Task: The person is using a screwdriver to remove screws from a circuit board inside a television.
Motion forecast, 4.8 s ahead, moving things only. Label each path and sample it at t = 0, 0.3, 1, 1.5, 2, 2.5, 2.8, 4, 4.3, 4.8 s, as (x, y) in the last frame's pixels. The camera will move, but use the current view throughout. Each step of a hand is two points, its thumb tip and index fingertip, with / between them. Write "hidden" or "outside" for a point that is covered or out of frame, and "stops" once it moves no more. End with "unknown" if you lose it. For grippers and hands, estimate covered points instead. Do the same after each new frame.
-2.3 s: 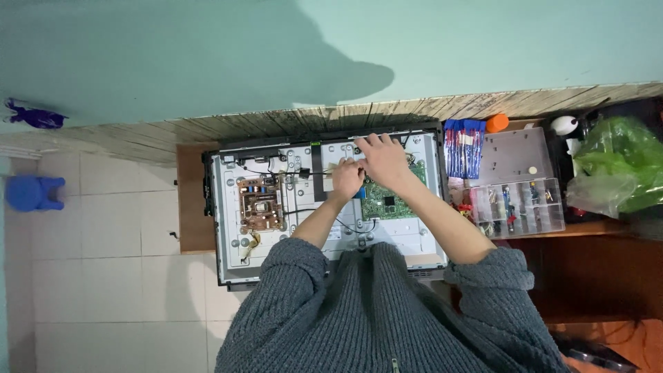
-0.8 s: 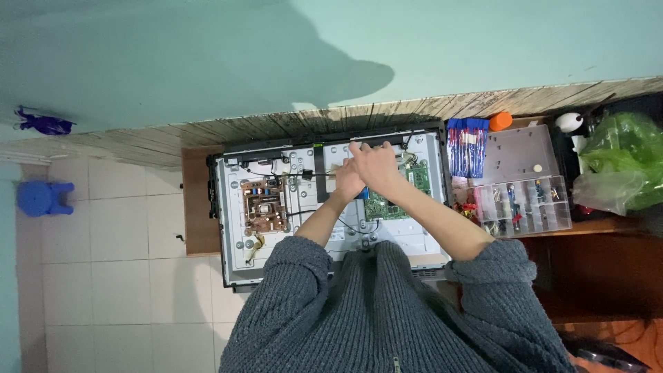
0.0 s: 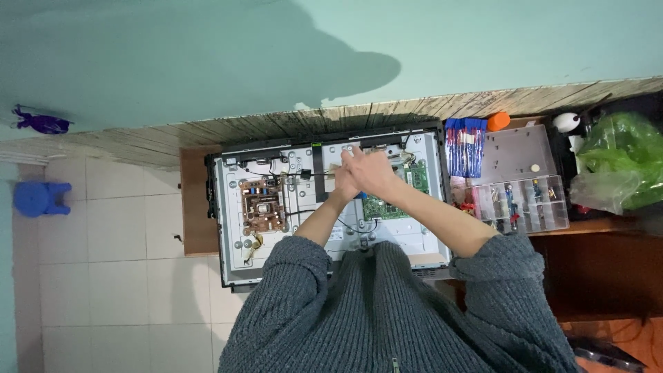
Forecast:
red and white screwdriver: hidden hidden hidden hidden hidden (365, 168) (371, 174) (360, 218) (359, 224) (368, 231)
left hand: (371, 172)/(365, 161) (373, 172)/(365, 162) (370, 172)/(364, 169) (372, 172)/(364, 168) (367, 172)/(363, 171) (362, 173)/(360, 172) (362, 175)/(363, 169) (335, 212)/(333, 211) (339, 214)/(336, 209) (341, 218)/(341, 214)
right hand: (352, 167)/(347, 157) (351, 164)/(347, 155) (353, 164)/(351, 152) (349, 164)/(350, 154) (356, 162)/(353, 153) (357, 172)/(358, 158) (363, 177)/(362, 164) (368, 221)/(369, 211) (371, 228)/(369, 219) (377, 235)/(381, 228)

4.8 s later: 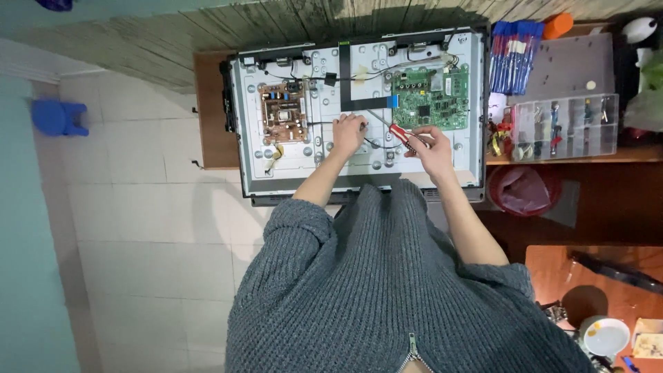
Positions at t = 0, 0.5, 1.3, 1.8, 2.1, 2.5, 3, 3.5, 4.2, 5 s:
red and white screwdriver: (399, 133) (407, 135) (422, 133) (474, 112) (514, 74) (515, 64) (512, 59) (516, 57) (509, 58) (503, 53)
left hand: (366, 130)/(365, 126) (381, 123)/(379, 117) (393, 117)/(392, 116) (411, 118)/(408, 107) (449, 119)/(451, 95) (465, 109)/(464, 80) (463, 90)/(463, 66) (465, 82)/(465, 67) (464, 74)/(462, 74) (467, 72)/(465, 69)
right hand: (409, 137)/(413, 130) (415, 148)/(419, 131) (427, 146)/(432, 131) (477, 119)/(487, 109) (511, 83)/(528, 72) (515, 63)/(529, 54) (512, 57)/(527, 47) (516, 56)/(529, 48) (505, 60)/(517, 49) (497, 59)/(510, 44)

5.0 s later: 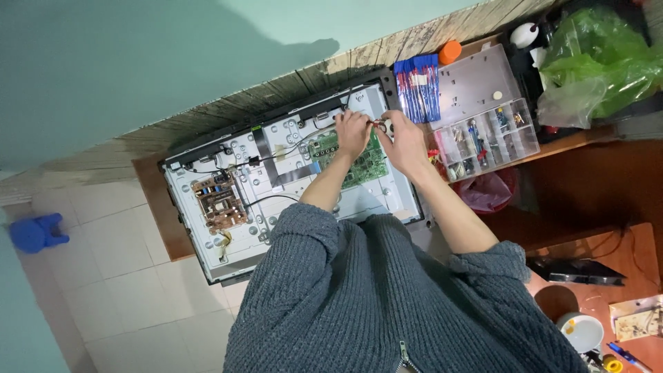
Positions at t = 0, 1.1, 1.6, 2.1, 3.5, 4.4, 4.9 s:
red and white screwdriver: (380, 124) hidden (376, 120) (394, 120) (380, 123) (371, 118) (366, 116)
left hand: (373, 126)/(370, 123) (366, 120)/(363, 130) (370, 127)/(367, 127) (373, 122)/(371, 125) (374, 120)/(369, 124) (371, 119)/(365, 130) (373, 117)/(377, 111)
right hand: (377, 130)/(382, 116) (359, 122)/(376, 113) (367, 126)/(382, 115) (386, 120)/(404, 114) (373, 126)/(392, 127) (361, 109)/(381, 114) (360, 121)/(374, 111)

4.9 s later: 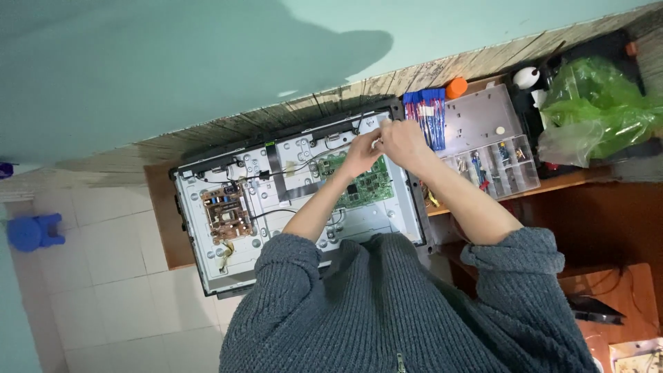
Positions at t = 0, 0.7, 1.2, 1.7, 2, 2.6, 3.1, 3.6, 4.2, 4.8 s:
left hand: (387, 142)/(391, 137) (384, 147)/(385, 141) (385, 140)/(376, 150) (378, 149)/(376, 155) (380, 146)/(377, 153) (384, 143)/(383, 144) (382, 143)/(385, 139) (379, 143)/(388, 130) (383, 141)/(388, 125) (381, 142)/(387, 139)

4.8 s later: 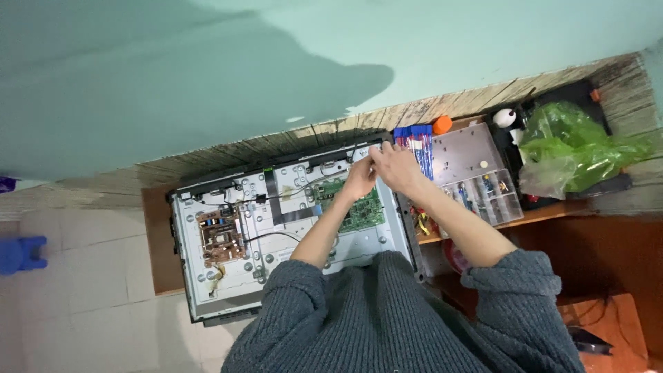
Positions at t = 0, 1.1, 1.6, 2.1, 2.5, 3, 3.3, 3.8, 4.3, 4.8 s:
left hand: (374, 166)/(379, 164) (372, 170)/(379, 161) (374, 167)/(379, 158) (378, 167)/(381, 155) (380, 170)/(377, 149) (374, 172)/(378, 157) (374, 179)/(380, 164) (371, 178)/(377, 168) (372, 173)/(375, 158) (374, 170)/(376, 146)

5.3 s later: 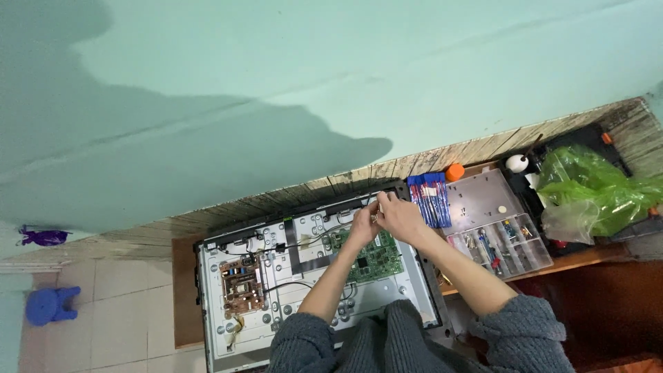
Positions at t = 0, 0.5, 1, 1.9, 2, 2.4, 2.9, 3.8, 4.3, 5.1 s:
left hand: (382, 216)/(386, 207) (388, 217)/(386, 204) (388, 216)/(386, 205) (389, 214)/(387, 201) (390, 214)/(385, 201) (385, 213)/(387, 204) (389, 213)/(387, 205) (387, 215)/(391, 202) (386, 219)/(387, 222) (386, 216)/(388, 209)

